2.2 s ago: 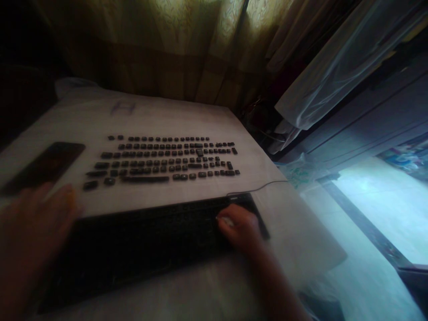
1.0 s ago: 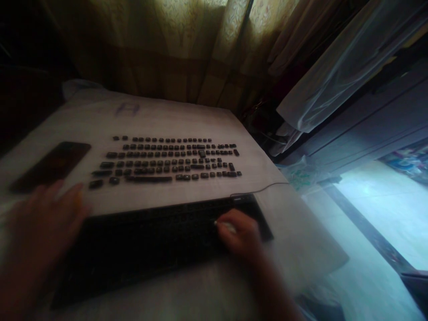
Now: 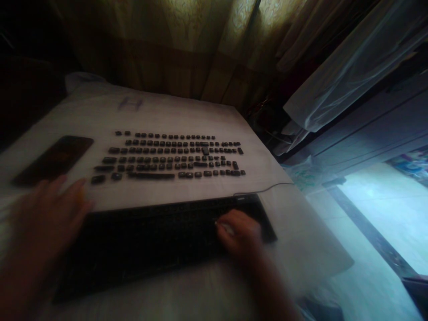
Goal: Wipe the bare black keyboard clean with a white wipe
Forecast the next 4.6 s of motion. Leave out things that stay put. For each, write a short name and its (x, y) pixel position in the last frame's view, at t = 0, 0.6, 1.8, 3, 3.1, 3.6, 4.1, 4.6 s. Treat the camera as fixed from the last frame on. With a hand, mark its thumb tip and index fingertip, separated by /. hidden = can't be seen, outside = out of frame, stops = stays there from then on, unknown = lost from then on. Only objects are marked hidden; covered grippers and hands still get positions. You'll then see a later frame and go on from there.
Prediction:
small folded white wipe: (226, 228) (226, 228) (226, 229) (226, 228) (229, 227) (221, 224) (219, 225) (218, 225)

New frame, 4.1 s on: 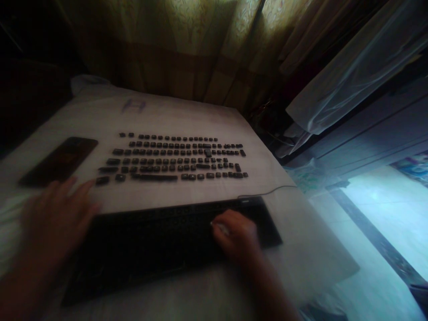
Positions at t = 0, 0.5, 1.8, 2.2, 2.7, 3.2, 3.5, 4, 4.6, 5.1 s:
small folded white wipe: (221, 227) (221, 227) (239, 219) (239, 221) (219, 228) (217, 229) (216, 230) (217, 229) (217, 228) (226, 224)
right hand: (218, 222)/(213, 227) (218, 223)/(213, 227) (229, 215)/(226, 220) (228, 215)/(225, 221) (215, 224)/(211, 229) (214, 224)/(209, 229) (213, 225)/(208, 229) (213, 224)/(208, 229) (214, 224)/(209, 229) (220, 218)/(215, 224)

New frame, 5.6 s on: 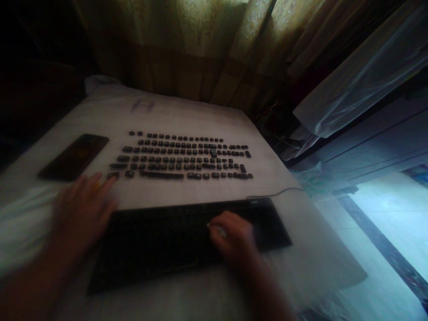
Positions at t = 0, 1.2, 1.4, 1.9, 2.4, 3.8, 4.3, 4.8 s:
small folded white wipe: (219, 230) (218, 230) (218, 230) (218, 230) (246, 221) (220, 232) (220, 232) (226, 230)
bare black keyboard: (191, 242) (191, 242) (191, 242) (191, 242) (196, 243) (200, 243) stops
left hand: (111, 195)/(109, 181) (112, 196)/(111, 181) (112, 197)/(112, 181) (111, 196)/(112, 180) (116, 197)/(117, 180) (124, 199)/(125, 182) stops
right hand: (216, 224)/(210, 229) (215, 225)/(210, 230) (215, 224)/(210, 229) (215, 225)/(210, 230) (236, 214)/(232, 219) (217, 226)/(211, 231) (217, 226)/(212, 231) (221, 225)/(216, 231)

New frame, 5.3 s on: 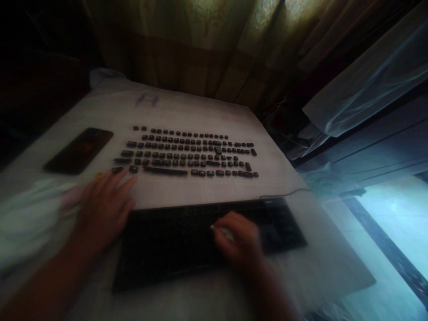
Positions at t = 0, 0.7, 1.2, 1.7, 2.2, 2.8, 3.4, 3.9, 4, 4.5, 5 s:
bare black keyboard: (207, 242) (209, 241) (209, 241) (209, 241) (211, 241) (217, 241) stops
left hand: (129, 196)/(133, 179) (130, 195)/(134, 179) (129, 195)/(133, 179) (129, 196)/(133, 179) (131, 196)/(135, 179) (138, 197)/(143, 181) stops

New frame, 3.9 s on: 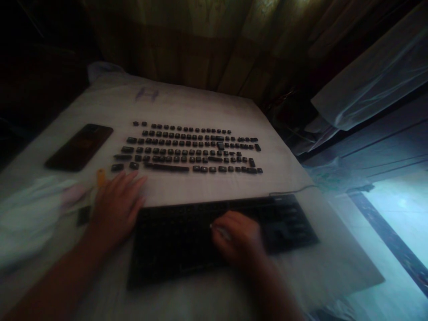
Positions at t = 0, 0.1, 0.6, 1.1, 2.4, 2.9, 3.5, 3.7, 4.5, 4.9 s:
small folded white wipe: (222, 231) (222, 231) (222, 232) (223, 232) (217, 235) (213, 233) (212, 233) (213, 234) (228, 233) (216, 236)
left hand: (139, 195)/(142, 179) (139, 195)/(142, 179) (139, 195)/(143, 179) (139, 195)/(144, 179) (139, 196)/(145, 179) (140, 196)/(145, 180) (140, 197)/(145, 180) (140, 196)/(145, 180) (141, 196)/(148, 177) (147, 199)/(153, 181)
right hand: (218, 225)/(213, 232) (218, 224)/(213, 231) (218, 226)/(213, 232) (218, 226)/(214, 233) (213, 226)/(207, 233) (210, 226)/(205, 233) (210, 227)/(205, 233) (210, 227)/(205, 232) (222, 224)/(216, 231) (211, 228)/(206, 236)

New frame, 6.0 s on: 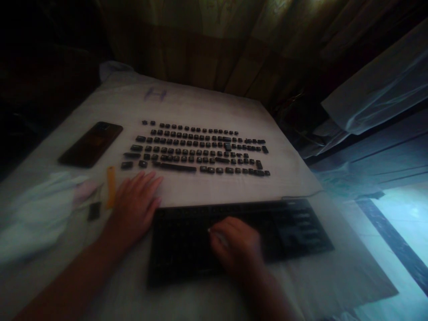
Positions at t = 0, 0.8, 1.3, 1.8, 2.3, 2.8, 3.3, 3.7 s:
small folded white wipe: (219, 236) (234, 233) (211, 238) (207, 236) (209, 237) stops
right hand: (216, 229)/(211, 236) (227, 226)/(222, 232) (209, 231)/(204, 238) stops

